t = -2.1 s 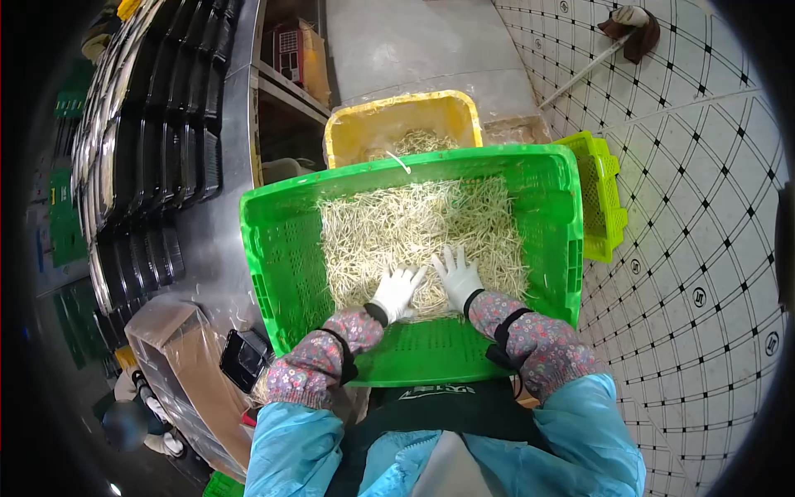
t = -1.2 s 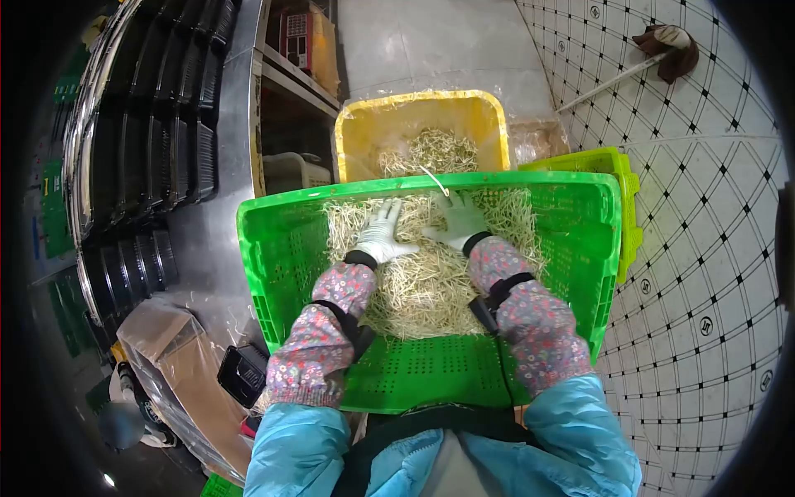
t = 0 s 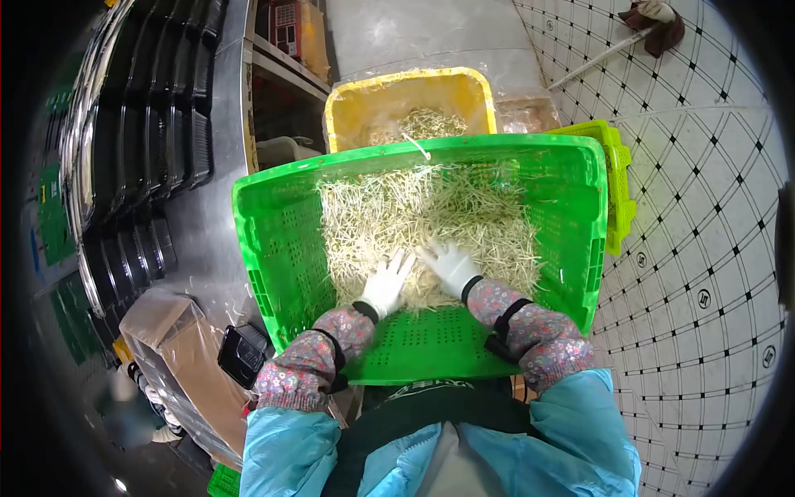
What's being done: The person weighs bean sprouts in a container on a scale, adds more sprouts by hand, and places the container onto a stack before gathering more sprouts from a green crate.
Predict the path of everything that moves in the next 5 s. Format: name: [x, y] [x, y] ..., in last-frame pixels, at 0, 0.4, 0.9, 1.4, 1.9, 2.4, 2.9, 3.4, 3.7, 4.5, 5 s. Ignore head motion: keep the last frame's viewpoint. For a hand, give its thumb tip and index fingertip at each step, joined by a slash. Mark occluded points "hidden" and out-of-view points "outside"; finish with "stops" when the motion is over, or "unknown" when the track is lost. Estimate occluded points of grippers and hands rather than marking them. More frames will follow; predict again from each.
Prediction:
left hand: [403, 297]/[409, 255] [388, 262]/[382, 249] [363, 243]/[352, 228] [366, 260]/[379, 265] [396, 228]/[391, 206] [399, 290]/[394, 244] [388, 276]/[379, 250] [386, 284]/[401, 244] [377, 252]/[377, 253] [193, 381]/[183, 369] [237, 379]/[240, 374]
right hand: [435, 282]/[422, 246] [431, 250]/[437, 210] [442, 234]/[450, 200] [378, 261]/[375, 239] [398, 225]/[410, 201] [429, 267]/[408, 237] [432, 255]/[418, 227] [417, 229]/[420, 187] [386, 248]/[403, 200] [401, 256]/[398, 204] [414, 272]/[416, 224]

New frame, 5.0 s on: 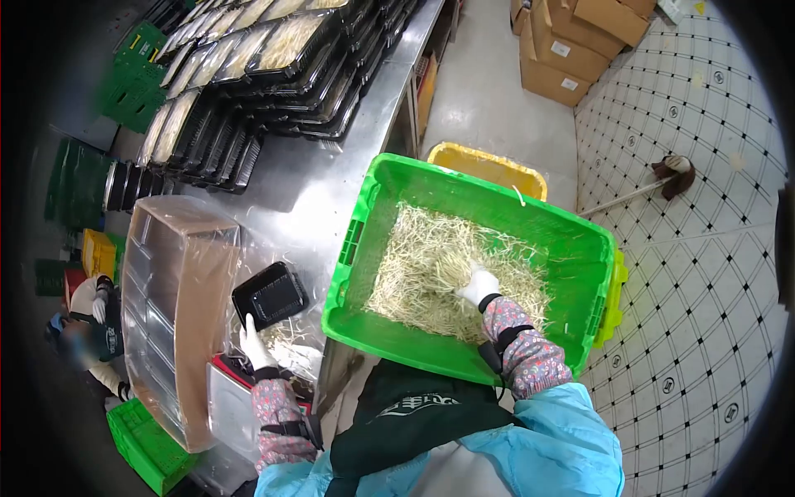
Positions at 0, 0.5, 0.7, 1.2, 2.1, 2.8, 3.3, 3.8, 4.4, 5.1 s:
black plastic tray: [270, 296] [258, 332] [293, 348] [219, 441] [213, 434] [209, 444] stops
handful of bean sprouts: [457, 270] [423, 281] [348, 320] [219, 453] [207, 440] [195, 471] stops
pinch of bean sprouts: hidden hidden hidden hidden hidden [251, 325] [194, 441] [202, 390] [189, 397] [173, 404]
left hand: [249, 315]/[249, 315] [235, 341]/[208, 335] [313, 359]/[273, 344] [227, 450]/[222, 436] [220, 432]/[208, 426] [204, 472]/[196, 464] [204, 465]/[194, 458] [222, 430]/[207, 423] [199, 436]/[184, 431] [220, 440]/[196, 429]
right hand: [458, 294]/[472, 261] [444, 304]/[452, 264] [371, 333]/[358, 301] [228, 436]/[211, 436] [218, 401]/[215, 395] [250, 322]/[246, 313] [192, 436]/[189, 431] [200, 389]/[200, 384] [210, 416]/[179, 400] [178, 404]/[177, 398]

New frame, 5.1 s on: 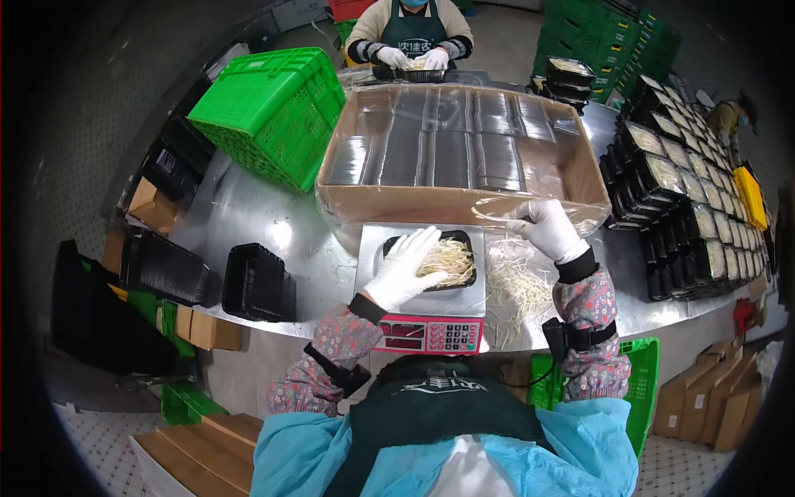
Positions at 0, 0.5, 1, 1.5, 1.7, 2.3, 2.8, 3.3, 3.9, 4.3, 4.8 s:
black plastic tray: [430, 260] [430, 260] [436, 260] [416, 259] [400, 261] [419, 272] [443, 253] [438, 259] stops
clear plastic lid: hidden hidden hidden hidden hidden hidden [547, 182] [478, 200] [438, 255] [430, 261] [433, 259]
handful of bean sprouts: [441, 261] [441, 261] [437, 260] [428, 260] [413, 261] [433, 272] [454, 253] [440, 260] stops
pinch of bean sprouts: [497, 216] [431, 249] hidden hidden hidden hidden hidden hidden hidden hidden hidden
left hand: [442, 277]/[435, 234] [405, 261]/[389, 231] [404, 252]/[407, 229] [406, 256]/[410, 242] [388, 259]/[390, 245] [404, 269]/[410, 254] [428, 257]/[425, 231] [353, 202]/[392, 204] [411, 248]/[403, 229] [393, 253]/[397, 244] [400, 286]/[402, 280]
right hand: [509, 230]/[512, 227] [439, 251]/[440, 246] [462, 242]/[457, 222] [439, 246]/[443, 218] [467, 237]/[481, 213] [441, 261]/[430, 235] [529, 196]/[537, 200] [538, 191]/[524, 190] [476, 236]/[475, 223] [457, 233]/[459, 236] [473, 271]/[480, 270]

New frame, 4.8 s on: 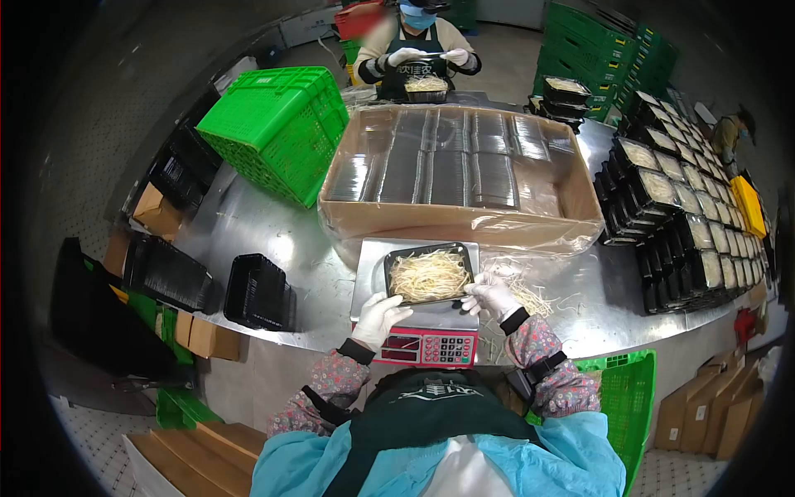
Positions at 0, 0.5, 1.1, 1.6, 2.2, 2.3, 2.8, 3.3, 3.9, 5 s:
black plastic tray: [429, 275] [530, 295] [628, 263] stops
black plastic tray: [255, 291] [255, 291] [255, 291] [255, 291] [253, 286] [251, 287] [441, 212] [545, 291] stops
clear plastic lid: [429, 273] [525, 294] [628, 262] stops
handful of bean sprouts: [429, 276] [533, 296] [629, 262] stops
left hand: [396, 298]/[398, 293] [477, 287]/[480, 272] [474, 271]/[478, 264] [345, 286]/[345, 277] [263, 297]/[253, 289] [255, 295]/[250, 292] [438, 255]/[439, 242] [584, 338]/[604, 317] [548, 451]/[549, 436] [570, 456]/[552, 460]
right hand: [467, 286]/[474, 284] [553, 301]/[549, 291] [621, 275]/[621, 279] [574, 264]/[589, 256] [512, 283]/[523, 263] [499, 279]/[507, 258] [540, 324]/[554, 306] outside [566, 468]/[570, 473] [559, 472]/[559, 477]

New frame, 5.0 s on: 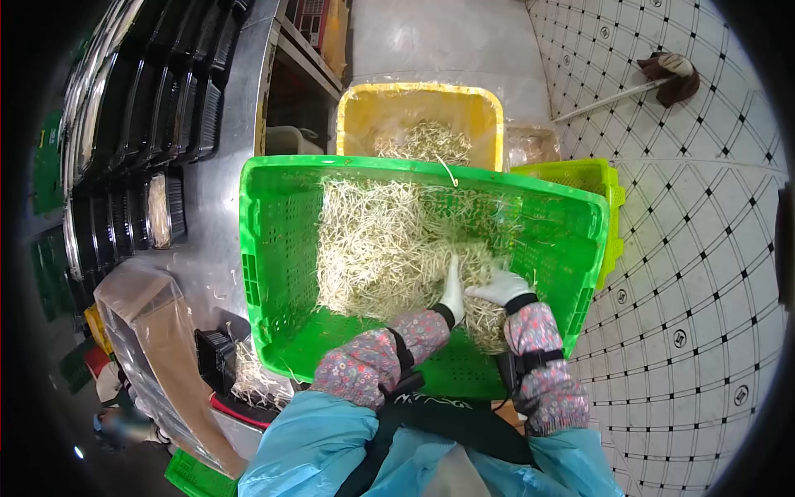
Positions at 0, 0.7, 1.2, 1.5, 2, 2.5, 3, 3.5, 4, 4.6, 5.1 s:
left hand: [454, 257]/[462, 260] [390, 261]/[395, 261] [332, 254]/[345, 248] [336, 259]/[350, 266] [332, 260]/[339, 266] [338, 264]/[344, 264] [348, 273]/[371, 269] [374, 211]/[363, 187] [371, 302]/[363, 247] [353, 303]/[349, 286] [389, 271]/[389, 216]
right hand: [469, 295]/[493, 262] [482, 231]/[516, 212] [475, 246]/[490, 223] [390, 280]/[410, 231] [467, 292]/[482, 256] [424, 262]/[445, 214] [362, 262]/[372, 230] [388, 208]/[406, 182] [405, 285]/[392, 250] [424, 238]/[429, 219] [420, 258]/[410, 217]

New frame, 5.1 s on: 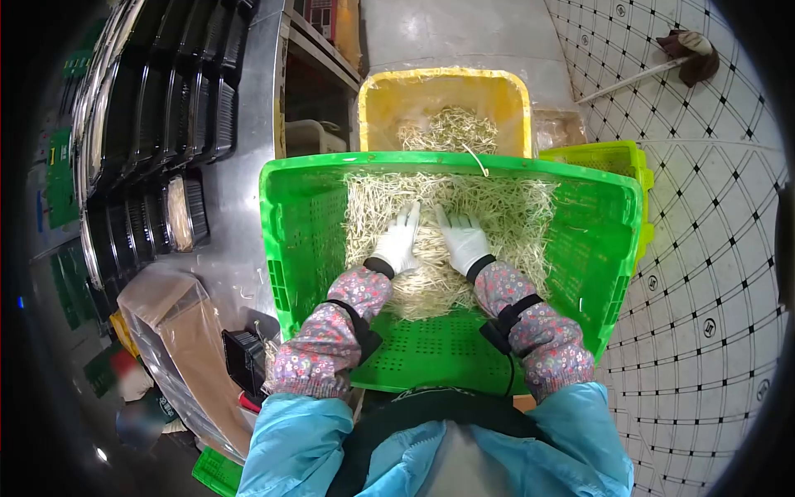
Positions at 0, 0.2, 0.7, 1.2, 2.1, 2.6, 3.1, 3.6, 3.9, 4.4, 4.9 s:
black plastic tray: [245, 359] [245, 359] [245, 359] [236, 364] [257, 342] [245, 357] [257, 426] [267, 445] [264, 453] [262, 455] [260, 466]
handful of bean sprouts: [429, 242] [432, 246] [409, 269] [393, 281] [397, 253] [379, 287] [269, 444] [257, 448] [261, 462] [257, 458] [260, 466]
left hand: [420, 263]/[419, 206] [407, 256]/[408, 241] [390, 296]/[386, 255] [238, 355]/[236, 340] [242, 384]/[244, 379] [230, 413]/[228, 405] [258, 450]/[235, 445] [269, 465]/[252, 466] [267, 460]/[252, 457] [264, 458]/[253, 455] [278, 477]/[259, 481]
right hand: [452, 248]/[440, 207] [461, 245]/[455, 231] [436, 253]/[419, 226] [396, 312]/[390, 252] [402, 273]/[403, 232] [397, 312]/[378, 256] [266, 438]/[242, 434] [278, 454]/[259, 455] [267, 457]/[249, 455] [242, 440]/[241, 436] [253, 392]/[229, 384]

